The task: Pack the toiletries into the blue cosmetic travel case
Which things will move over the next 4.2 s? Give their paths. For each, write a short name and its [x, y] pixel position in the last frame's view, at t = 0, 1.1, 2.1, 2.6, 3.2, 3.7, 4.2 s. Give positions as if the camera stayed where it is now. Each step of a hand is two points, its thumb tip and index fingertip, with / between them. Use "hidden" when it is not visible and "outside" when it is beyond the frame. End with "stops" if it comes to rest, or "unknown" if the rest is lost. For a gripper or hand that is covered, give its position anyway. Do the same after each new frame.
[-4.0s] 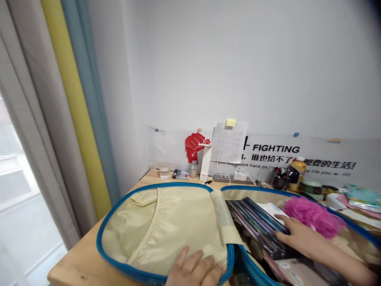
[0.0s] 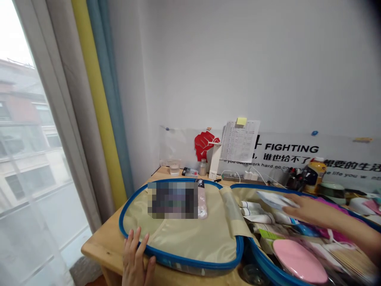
white wet wipes pack: [277, 199] [153, 228] [162, 227] stops
pink bath pouf: [336, 226] [336, 226] [336, 226] [317, 208] [302, 194] [160, 185] [142, 203]
left hand: [148, 252]/[146, 237] [152, 250]/[148, 230] stops
right hand: [278, 204]/[274, 196] [157, 238]/[154, 225] [163, 217]/[163, 208] unknown

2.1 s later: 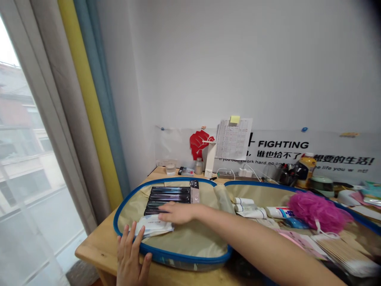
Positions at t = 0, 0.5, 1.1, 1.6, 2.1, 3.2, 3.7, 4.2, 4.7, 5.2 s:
pink bath pouf: [318, 211] [303, 198] [291, 188] [154, 185] [136, 204] [139, 203] stops
toothpaste tube: [280, 212] [280, 212] [280, 212] [280, 212] [280, 212] hidden [277, 212] [224, 180] [160, 209] [158, 215]

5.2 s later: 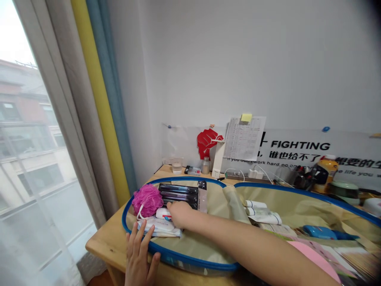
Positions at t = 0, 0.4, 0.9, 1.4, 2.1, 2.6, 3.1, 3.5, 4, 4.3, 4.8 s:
toothpaste tube: [165, 214] [163, 216] [174, 216] stops
small white tube: [267, 218] [267, 218] [267, 218] [267, 218] [267, 218] [264, 219] [261, 203] [201, 189] [174, 203] [173, 208] [171, 208]
right hand: [169, 221]/[169, 210] [167, 222]/[167, 213] [234, 183]/[227, 186] [288, 209]/[292, 213] [272, 219]/[269, 216] [281, 224]/[270, 216] [270, 207]/[267, 202] [205, 188]/[202, 182] [176, 203]/[178, 199] [175, 206]/[176, 202] [171, 207]/[172, 204]

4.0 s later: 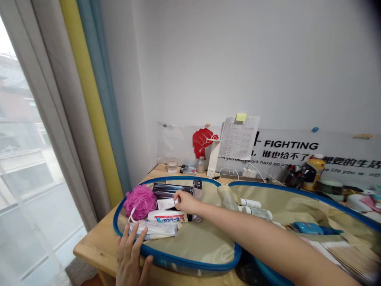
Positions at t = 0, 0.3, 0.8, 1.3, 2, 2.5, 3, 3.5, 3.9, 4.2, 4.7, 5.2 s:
small white-capped bottle: [255, 211] [255, 211] [255, 211] [253, 211] [252, 211] [249, 193] [177, 196] [165, 199] [165, 201] [168, 204] stops
slim white bottle: [251, 203] [251, 203] [251, 203] [251, 203] [251, 203] [251, 203] [251, 203] [251, 203] [251, 203] [251, 203] [247, 201] [217, 174]
left hand: [147, 250]/[144, 230] [147, 250]/[145, 229] [148, 249]/[144, 230] [148, 250]/[144, 229] [147, 249]/[144, 229] [147, 249]/[144, 228] [148, 248]/[145, 227] [149, 248]/[146, 226] [148, 248]/[145, 226] [149, 240]/[146, 220] stops
right hand: [170, 203]/[173, 199] [170, 206]/[170, 202] [166, 208]/[167, 204] [179, 193]/[180, 191] [265, 214]/[258, 212] [256, 201]/[255, 198] [177, 201]/[181, 196] [167, 204]/[168, 197] [169, 204]/[169, 197] [216, 182]/[219, 182] [245, 204]/[247, 201] [220, 179]/[219, 177]

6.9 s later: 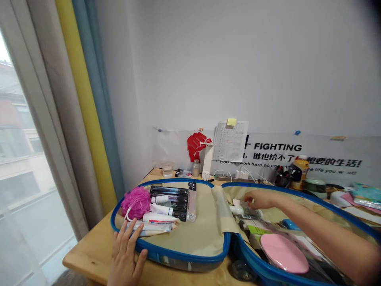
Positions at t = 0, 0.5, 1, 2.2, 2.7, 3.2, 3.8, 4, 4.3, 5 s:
slim white and orange box: [239, 203] [239, 202] [207, 196] [182, 216] stops
pink oval case: [284, 253] [284, 253] [284, 253] [284, 253] [284, 253] [284, 251] [249, 200] [216, 218] [180, 237] [184, 231]
right hand: [243, 204]/[245, 203] [239, 204]/[241, 202] [213, 195]/[210, 193] [183, 217]/[184, 213] [237, 211]/[235, 212] [307, 276]/[266, 233] [257, 205]/[242, 198] unknown

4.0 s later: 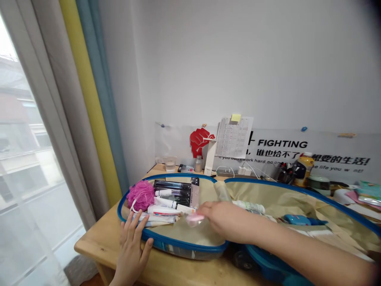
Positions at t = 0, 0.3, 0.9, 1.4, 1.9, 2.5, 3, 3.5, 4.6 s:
pink oval case: [220, 211] [184, 229] [188, 223] stops
beige tube with dark cap: [258, 218] [258, 218] [258, 218] [258, 218] [256, 218] [253, 202] [159, 211] [157, 212] [158, 213]

